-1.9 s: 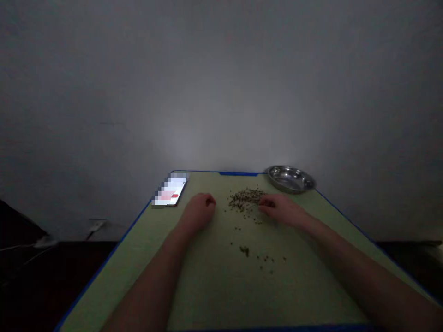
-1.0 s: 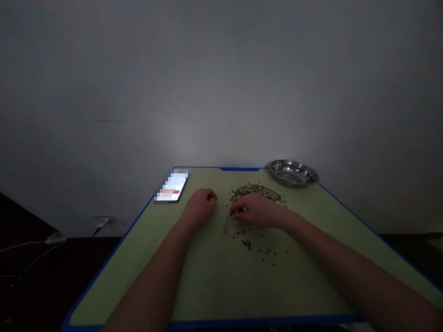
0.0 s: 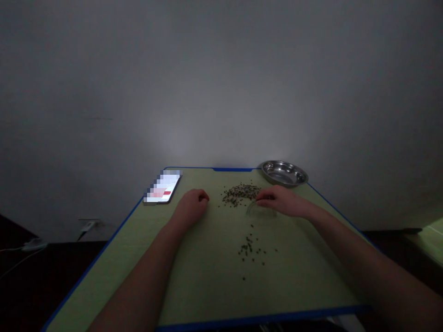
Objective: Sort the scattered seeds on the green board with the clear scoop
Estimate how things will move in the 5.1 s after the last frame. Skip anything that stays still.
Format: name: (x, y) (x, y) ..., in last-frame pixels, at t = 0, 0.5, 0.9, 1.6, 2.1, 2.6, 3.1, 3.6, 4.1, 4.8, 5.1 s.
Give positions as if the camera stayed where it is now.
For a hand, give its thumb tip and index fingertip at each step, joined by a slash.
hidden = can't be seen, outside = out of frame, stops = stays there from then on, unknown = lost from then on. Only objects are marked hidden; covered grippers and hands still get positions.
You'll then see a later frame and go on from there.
clear plastic protractor scoop: (260, 210) (249, 229) (250, 251) (261, 256) (259, 280) (264, 293) (266, 297) (279, 235) (277, 279) (273, 295) (246, 281)
small cluster of dark seeds: (251, 249) (251, 249) (254, 265) (258, 269) (258, 294) (264, 310) hidden hidden hidden hidden hidden
right hand: (257, 203)/(256, 207) (245, 218)/(242, 221) (248, 239)/(242, 242) (257, 244)/(255, 246) (251, 265)/(245, 267) (256, 279)/(254, 282) (259, 284)/(255, 286) (276, 226)/(275, 231) (267, 264)/(265, 267) (264, 281)/(263, 284) (242, 269)/(238, 271)

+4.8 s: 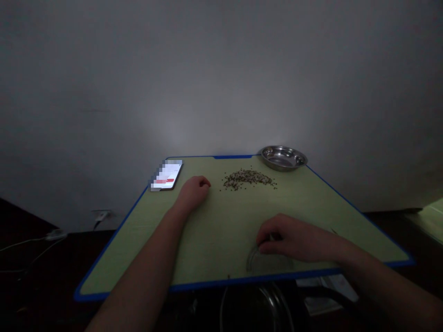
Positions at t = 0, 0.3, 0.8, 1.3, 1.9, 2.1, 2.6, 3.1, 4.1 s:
clear plastic protractor scoop: (268, 261) (244, 251) (246, 263) (254, 261) (296, 188) (292, 185) (276, 182) (260, 186) (249, 176)
right hand: (260, 250)/(259, 253) (241, 241)/(237, 244) (237, 253)/(235, 257) (247, 251)/(245, 252) (290, 176)/(291, 182) (292, 176)/(290, 179) (273, 173)/(271, 177) (258, 177)/(256, 183) (248, 171)/(242, 171)

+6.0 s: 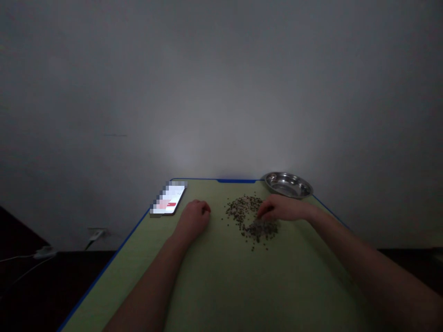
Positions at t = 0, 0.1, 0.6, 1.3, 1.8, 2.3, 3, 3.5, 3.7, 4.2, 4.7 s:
clear plastic protractor scoop: (262, 227) (258, 222) (240, 192) (259, 227) (257, 202) (255, 229) (263, 227) (283, 236) (277, 239) stops
right hand: (263, 220)/(257, 220) (258, 217)/(251, 217) (244, 190)/(240, 190) (272, 230)/(262, 231) (257, 198)/(255, 200) (265, 234)/(258, 236) (269, 221)/(264, 220) (280, 229)/(277, 231) (274, 230)/(271, 231) stops

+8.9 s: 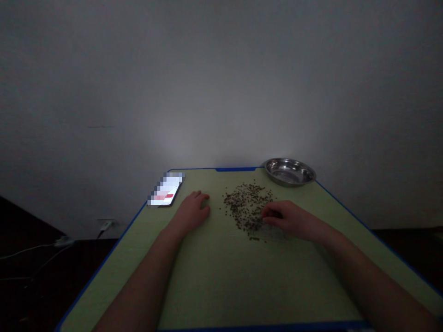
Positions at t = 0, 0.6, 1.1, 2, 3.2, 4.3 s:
clear plastic protractor scoop: (271, 230) (267, 233) (269, 231) (263, 235) (271, 230) (257, 250)
left hand: (207, 206)/(209, 197) (208, 189)/(198, 204) (211, 191)/(197, 206) (214, 197)/(201, 211) (214, 199)/(202, 213) (215, 200)/(204, 213)
right hand: (265, 221)/(265, 223) (265, 223)/(265, 227) (266, 222)/(266, 225) (262, 224)/(262, 227) (265, 221)/(265, 225) (254, 237)/(256, 240)

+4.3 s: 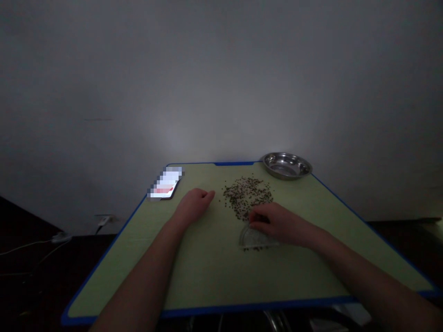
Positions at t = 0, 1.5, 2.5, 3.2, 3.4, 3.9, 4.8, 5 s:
clear plastic protractor scoop: (256, 238) (264, 287) (281, 233) (249, 209) (248, 196) (245, 172) (249, 200) (246, 206)
left hand: (215, 192)/(204, 205) (215, 194)/(207, 208) (216, 194)/(207, 209) (212, 191)/(202, 204) (212, 191)/(201, 204) (203, 183)/(196, 198) (203, 182)/(197, 198) (199, 180)/(195, 195)
right hand: (253, 226)/(254, 229) (257, 269)/(258, 271) (284, 226)/(283, 226) (249, 204)/(245, 205) (246, 190)/(243, 191) (246, 169)/(243, 170) (259, 200)/(255, 202) (251, 198)/(247, 202)

